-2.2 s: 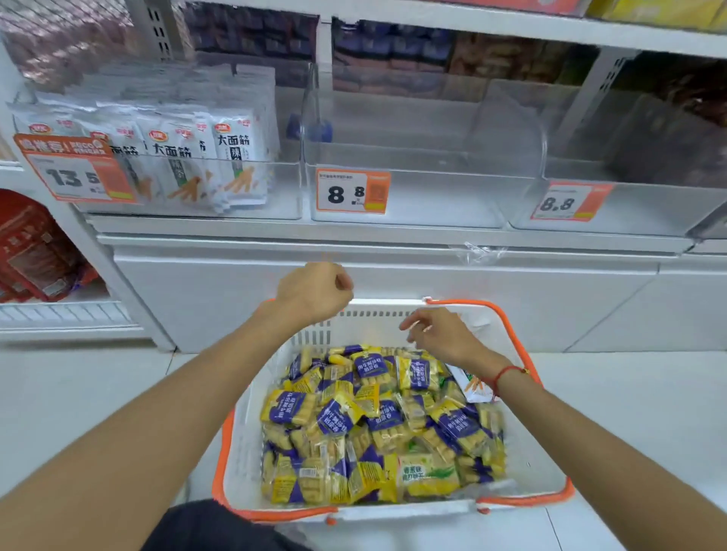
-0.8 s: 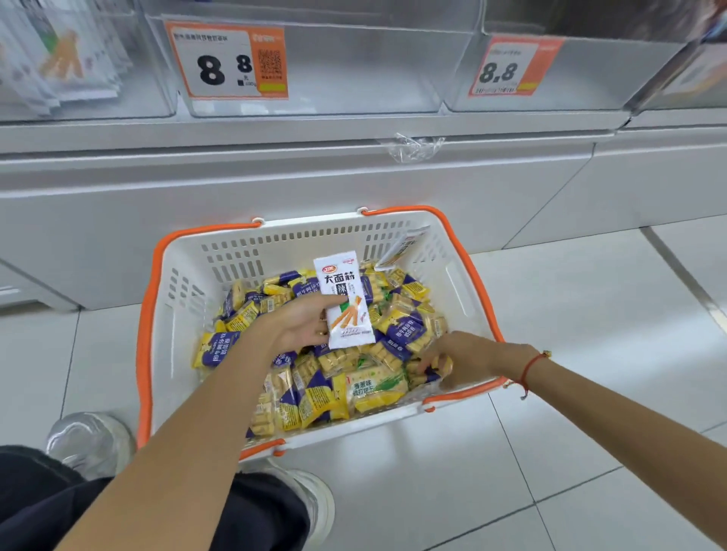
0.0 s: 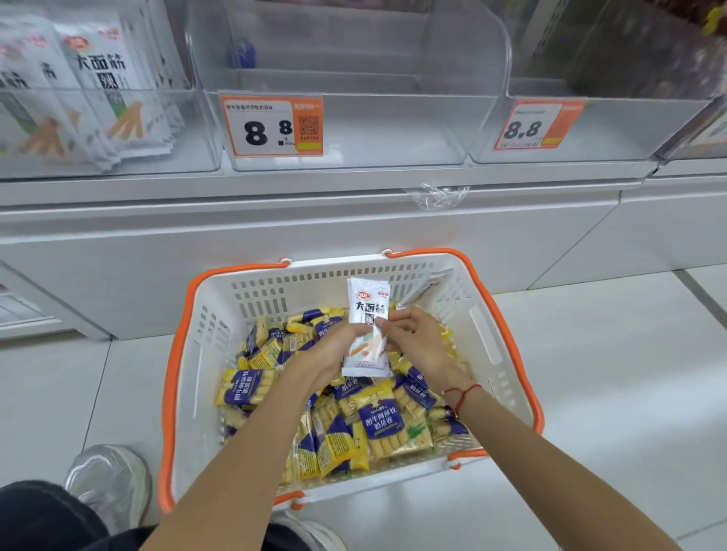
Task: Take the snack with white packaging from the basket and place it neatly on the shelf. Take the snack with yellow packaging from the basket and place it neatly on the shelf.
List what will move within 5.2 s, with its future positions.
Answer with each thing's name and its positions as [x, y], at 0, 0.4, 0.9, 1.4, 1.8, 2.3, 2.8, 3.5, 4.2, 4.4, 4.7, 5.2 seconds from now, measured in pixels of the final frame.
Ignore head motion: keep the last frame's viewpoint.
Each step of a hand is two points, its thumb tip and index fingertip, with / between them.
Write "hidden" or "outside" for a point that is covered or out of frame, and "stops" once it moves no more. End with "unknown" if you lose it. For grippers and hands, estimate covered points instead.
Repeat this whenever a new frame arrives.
white snack packet: [367, 327] [340, 323] [326, 319] hidden hidden hidden hidden hidden hidden hidden hidden hidden
white snack packet: [425, 287] [425, 287] [396, 334] [303, 284] [197, 205] outside [122, 113] [118, 91] stops
yellow and blue snack packet: [295, 391] [295, 391] [295, 391] [295, 391] [295, 391] [295, 391] [295, 391] [295, 391] [295, 391] [310, 391] [296, 381] [298, 351]
yellow and blue snack packet: [382, 419] [382, 419] [382, 419] [382, 419] [382, 419] [382, 419] [382, 419] [382, 419] [382, 419] [381, 422] [381, 397] [358, 347]
left hand: [368, 329]/[377, 330] [341, 321]/[352, 322] [323, 302]/[317, 303] [288, 265]/[315, 276] [152, 180]/[179, 191] outside [79, 68]/[27, 35] [46, 83]/[42, 18] [294, 336]/[309, 322] [304, 408]/[318, 378] [309, 390]/[278, 359] [297, 341]/[284, 335]
right hand: [378, 319]/[384, 321] [446, 286]/[443, 264] [378, 289]/[376, 291] [291, 232]/[291, 220] [172, 201]/[192, 157] outside [103, 51]/[106, 75] [133, 103]/[128, 64] [362, 362]/[360, 347] [369, 414]/[364, 385] [376, 392]/[375, 360] [356, 329]/[360, 323]

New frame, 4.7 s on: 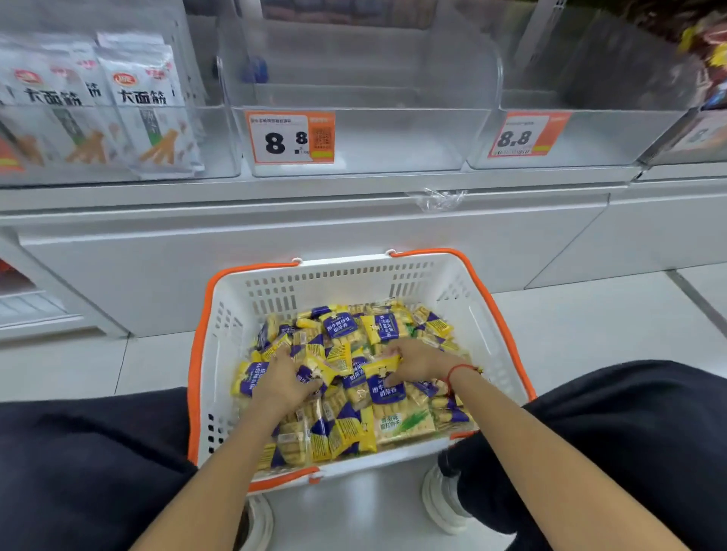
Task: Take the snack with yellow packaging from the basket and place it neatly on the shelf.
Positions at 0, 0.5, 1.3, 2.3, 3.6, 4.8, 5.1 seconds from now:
yellow and blue snack packet: [307, 373] [309, 344] hidden hidden hidden hidden hidden
yellow and blue snack packet: [386, 387] [365, 338] [301, 339] [278, 208] [277, 27] hidden hidden
yellow and blue snack packet: [357, 374] [357, 374] [357, 374] [324, 196] [302, 15] [269, 64] [268, 66]
left hand: [319, 381]/[289, 353] [308, 335]/[295, 330] [298, 332]/[305, 335] [277, 198]/[294, 204] [237, 23]/[219, 4] [261, 30]/[248, 25] [259, 41]/[259, 19]
right hand: [382, 382]/[380, 354] [363, 321]/[366, 317] [342, 314]/[346, 325] [322, 191]/[324, 189] [299, 11]/[292, 39] [266, 69]/[283, 55] [283, 92]/[285, 65]

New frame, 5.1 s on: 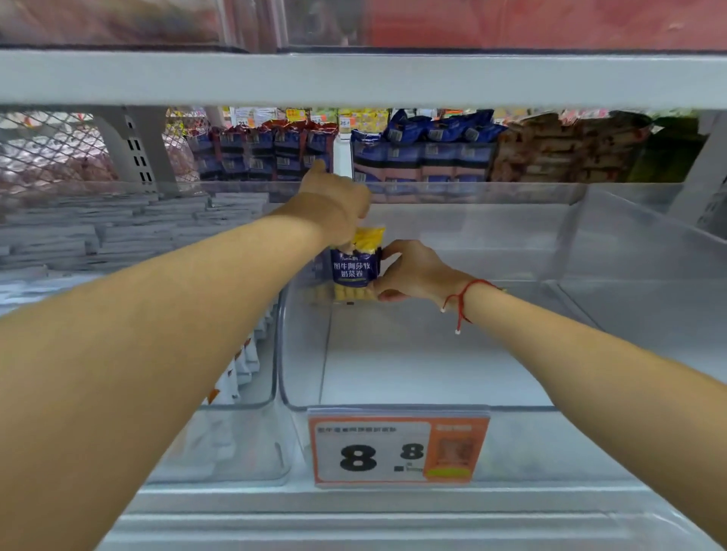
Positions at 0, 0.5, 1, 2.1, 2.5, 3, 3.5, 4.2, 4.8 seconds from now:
left hand: [349, 243]/[352, 219] [349, 241]/[352, 233] [352, 241]/[344, 245] outside outside outside outside outside outside
right hand: [371, 295]/[376, 260] [380, 308]/[360, 294] [442, 403]/[422, 312] outside outside outside outside outside outside

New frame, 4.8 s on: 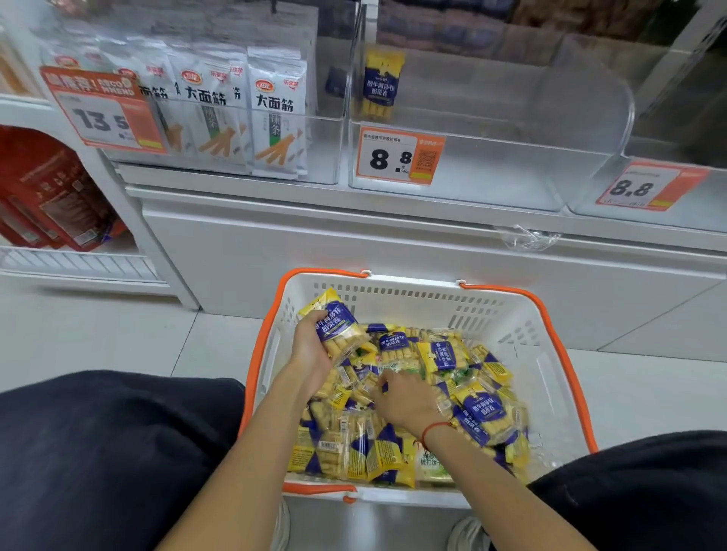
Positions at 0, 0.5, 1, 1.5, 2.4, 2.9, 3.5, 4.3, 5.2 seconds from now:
yellow and blue snack packet: [335, 324] [340, 310] [354, 321] [353, 321] hidden hidden hidden hidden hidden
yellow and blue snack packet: hidden hidden [399, 310] [403, 296] [372, 320] [418, 171] [422, 62] [385, 97] [380, 100]
left hand: [331, 316]/[344, 314] [331, 299]/[349, 300] [345, 307]/[367, 311] [345, 306]/[360, 311] [361, 292]/[388, 304] [404, 151]/[427, 159] [430, 52]/[396, 48] [376, 62]/[386, 23] [374, 77]/[369, 72]
right hand: [371, 390]/[382, 381] [377, 399]/[386, 362] [401, 303]/[386, 305] [402, 288]/[401, 292] [372, 308]/[381, 271] [414, 174]/[412, 160] [417, 70]/[415, 59] [381, 102]/[393, 85] [392, 115]/[400, 113]

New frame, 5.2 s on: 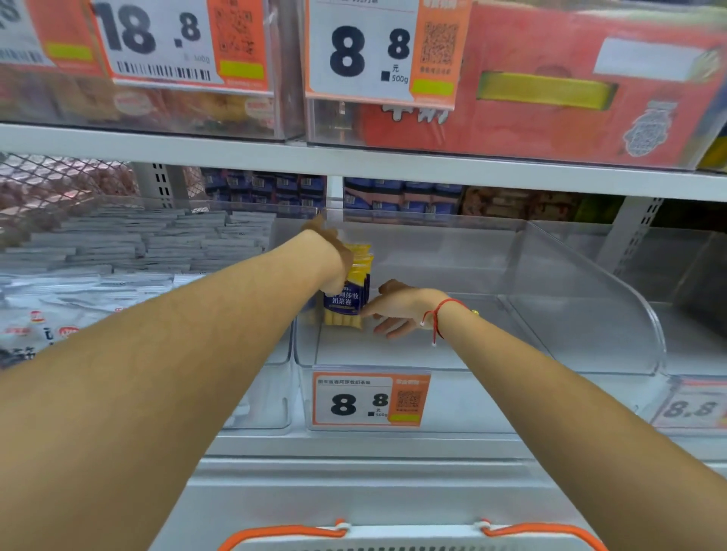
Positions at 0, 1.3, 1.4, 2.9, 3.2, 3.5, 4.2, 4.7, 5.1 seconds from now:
left hand: [335, 278]/[330, 270] outside outside outside outside outside outside outside outside
right hand: [360, 313]/[369, 304] outside outside outside outside outside outside outside outside

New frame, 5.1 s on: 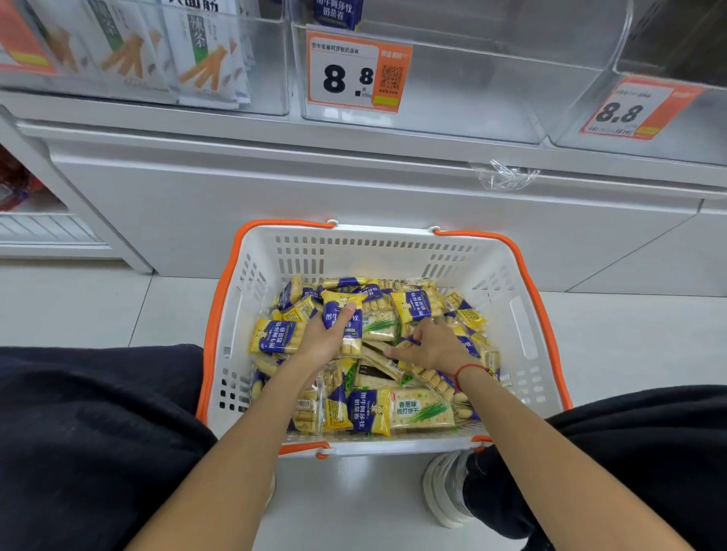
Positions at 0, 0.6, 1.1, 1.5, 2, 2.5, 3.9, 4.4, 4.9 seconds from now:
yellow and blue snack packet: [343, 322] [338, 310] [346, 299] [338, 299] hidden hidden hidden hidden hidden
yellow and blue snack packet: [460, 347] [414, 305] [410, 255] [356, 274] [355, 287] [411, 81] [336, 13] [333, 8] outside
left hand: [350, 300]/[346, 315] [354, 275]/[332, 300] [330, 278]/[346, 290] [326, 276]/[351, 280] [354, 271]/[364, 279] [386, 79]/[400, 104] [329, 7]/outside [332, 3]/outside outside
right hand: [384, 351]/[411, 343] [422, 296]/[412, 291] [420, 252]/[416, 252] [364, 278]/[370, 280] [353, 293]/[376, 268] [399, 90]/[386, 102] [334, 54]/[326, 40] [338, 38]/[344, 36] [398, 22]/[385, 17]

